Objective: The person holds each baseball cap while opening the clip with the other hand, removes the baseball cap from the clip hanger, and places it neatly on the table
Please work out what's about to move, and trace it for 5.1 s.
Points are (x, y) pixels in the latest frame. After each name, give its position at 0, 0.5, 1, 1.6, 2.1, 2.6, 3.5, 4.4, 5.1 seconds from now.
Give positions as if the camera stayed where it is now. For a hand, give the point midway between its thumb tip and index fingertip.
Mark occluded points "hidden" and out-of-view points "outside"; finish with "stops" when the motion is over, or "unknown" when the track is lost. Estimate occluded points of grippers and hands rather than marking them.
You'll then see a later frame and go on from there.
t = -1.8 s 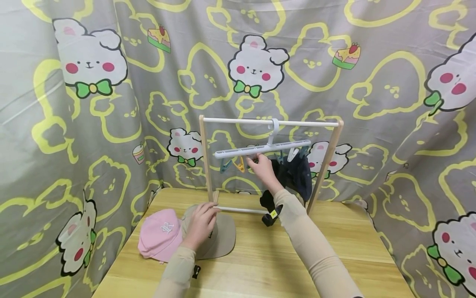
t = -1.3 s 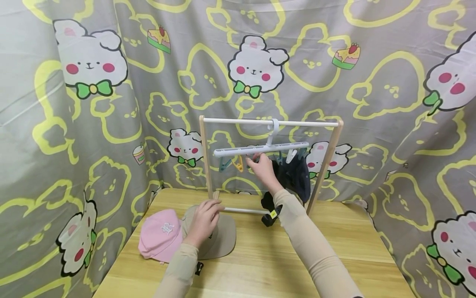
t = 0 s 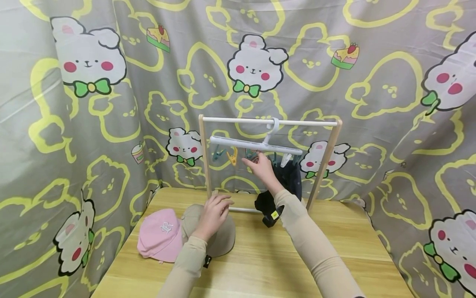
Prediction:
left hand: (231, 206) (234, 205) (243, 204) (256, 203) (267, 201) (273, 201) (276, 198) (268, 197) (262, 194)
right hand: (246, 159) (251, 162) (257, 163) (268, 162) (276, 161) (277, 159) (274, 159) (273, 161) (264, 162)

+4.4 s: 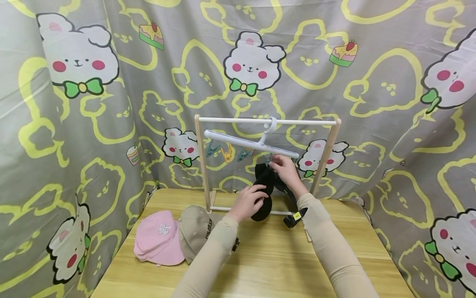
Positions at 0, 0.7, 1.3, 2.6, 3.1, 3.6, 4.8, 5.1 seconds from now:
black baseball cap: (263, 191) (257, 196) (256, 200) (255, 206) (255, 206) (255, 207) (251, 215) (251, 215)
right hand: (271, 161) (262, 162) (260, 162) (263, 164) stops

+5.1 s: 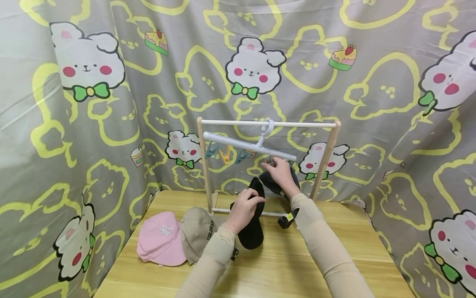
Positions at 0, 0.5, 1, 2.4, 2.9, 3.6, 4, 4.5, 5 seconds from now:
black baseball cap: (252, 215) (251, 216) (250, 218) (246, 223) (245, 225) (244, 226) (244, 228) (246, 231) (247, 232)
left hand: (261, 202) (260, 202) (258, 204) (248, 208) (246, 210) (242, 212) (240, 214) (239, 219) (238, 222)

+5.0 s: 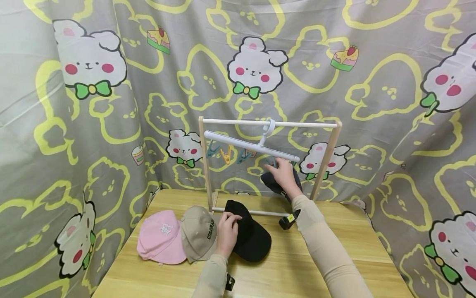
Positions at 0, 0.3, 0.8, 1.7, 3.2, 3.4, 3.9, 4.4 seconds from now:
left hand: (238, 221) (238, 222) (236, 225) (239, 230) (241, 236) stops

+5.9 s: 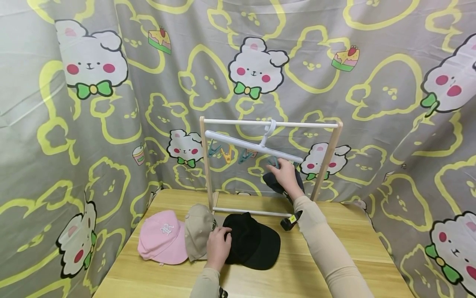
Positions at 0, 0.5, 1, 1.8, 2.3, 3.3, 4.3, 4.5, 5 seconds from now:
left hand: (231, 234) (230, 232) (231, 230) (235, 226) (240, 222) (253, 215) (270, 204) (271, 202) (273, 202)
right hand: (273, 169) (273, 169) (272, 169) (274, 170) (275, 171) (286, 175) (296, 167) (295, 163) (293, 157)

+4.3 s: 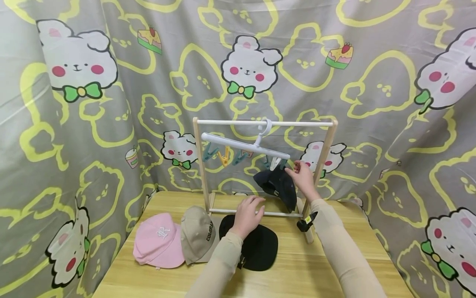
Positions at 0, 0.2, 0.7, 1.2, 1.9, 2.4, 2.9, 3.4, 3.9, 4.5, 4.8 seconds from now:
dark gray baseball cap: (278, 186) (278, 186) (278, 186) (278, 186) (278, 186) (278, 186) (276, 188) (276, 189) (274, 190) (273, 196) (272, 198)
pale blue clip hanger: (248, 147) (248, 147) (248, 148) (248, 148) (247, 147) (241, 147) (241, 148) stops
left hand: (266, 205) (267, 203) (269, 202) (268, 203) (271, 205) (276, 203) (282, 203) (285, 204) (283, 200) (277, 198) (276, 199)
right hand: (291, 166) (291, 162) (288, 156) (287, 156) (288, 160) (287, 160) (288, 160) (288, 161) (286, 161) stops

